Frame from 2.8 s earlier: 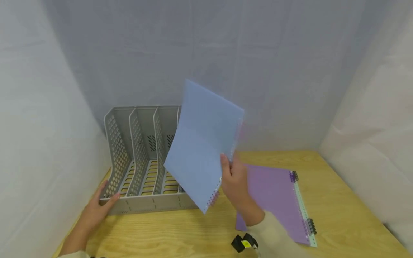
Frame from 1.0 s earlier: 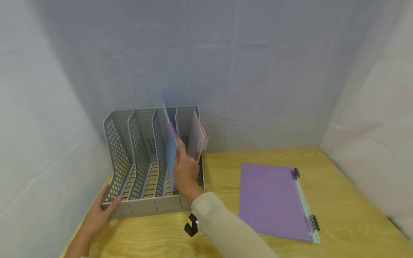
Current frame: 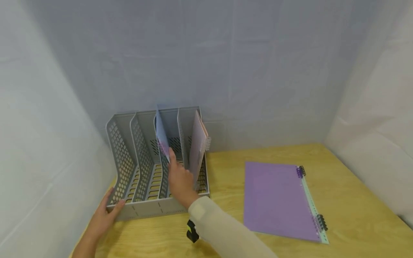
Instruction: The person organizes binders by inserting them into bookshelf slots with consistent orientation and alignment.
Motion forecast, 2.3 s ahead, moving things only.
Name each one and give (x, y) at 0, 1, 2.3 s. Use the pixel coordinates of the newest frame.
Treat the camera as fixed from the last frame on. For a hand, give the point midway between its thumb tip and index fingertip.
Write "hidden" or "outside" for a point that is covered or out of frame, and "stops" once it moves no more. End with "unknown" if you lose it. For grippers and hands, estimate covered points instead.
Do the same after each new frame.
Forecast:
blue binder notebook: (163, 138) (158, 144) (159, 146)
right hand: (165, 155) (157, 164) (160, 171)

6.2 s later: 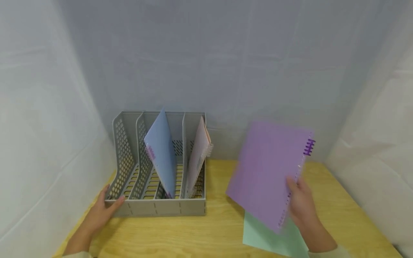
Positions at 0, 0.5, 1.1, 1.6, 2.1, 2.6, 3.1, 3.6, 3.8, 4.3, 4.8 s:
purple binder notebook: (270, 172) (284, 146) (285, 122) (222, 119) (193, 116) (176, 120) (170, 125) (170, 129) (171, 130) (166, 129) (164, 128)
right hand: (279, 170) (281, 167) (273, 165) (218, 157) (191, 145) (177, 143) (173, 146) (172, 148) (173, 149) (169, 150) (167, 148)

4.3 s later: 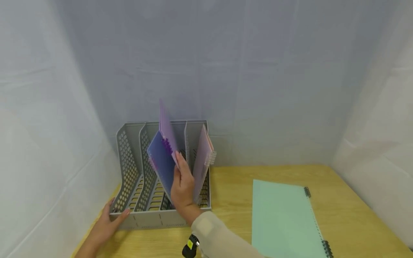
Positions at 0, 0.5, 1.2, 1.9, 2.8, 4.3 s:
purple binder notebook: (168, 138) (166, 137) (162, 136) (164, 137) (164, 139) (165, 155)
right hand: (172, 159) (170, 157) (166, 154) (167, 155) (165, 159) (165, 172)

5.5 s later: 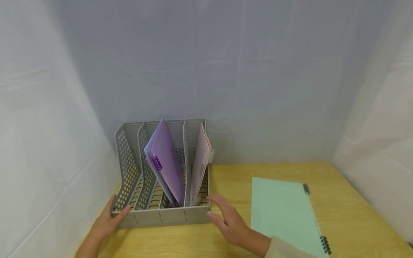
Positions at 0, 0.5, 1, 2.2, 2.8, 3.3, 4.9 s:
right hand: (203, 201) (232, 195) (265, 195) (299, 198) stops

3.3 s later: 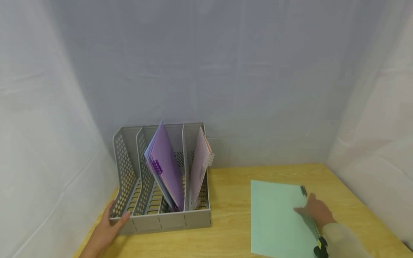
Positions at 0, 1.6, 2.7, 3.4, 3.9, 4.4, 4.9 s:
mint green binder notebook: (282, 219) hidden (278, 214) (275, 211) (271, 203) (265, 201) (259, 199)

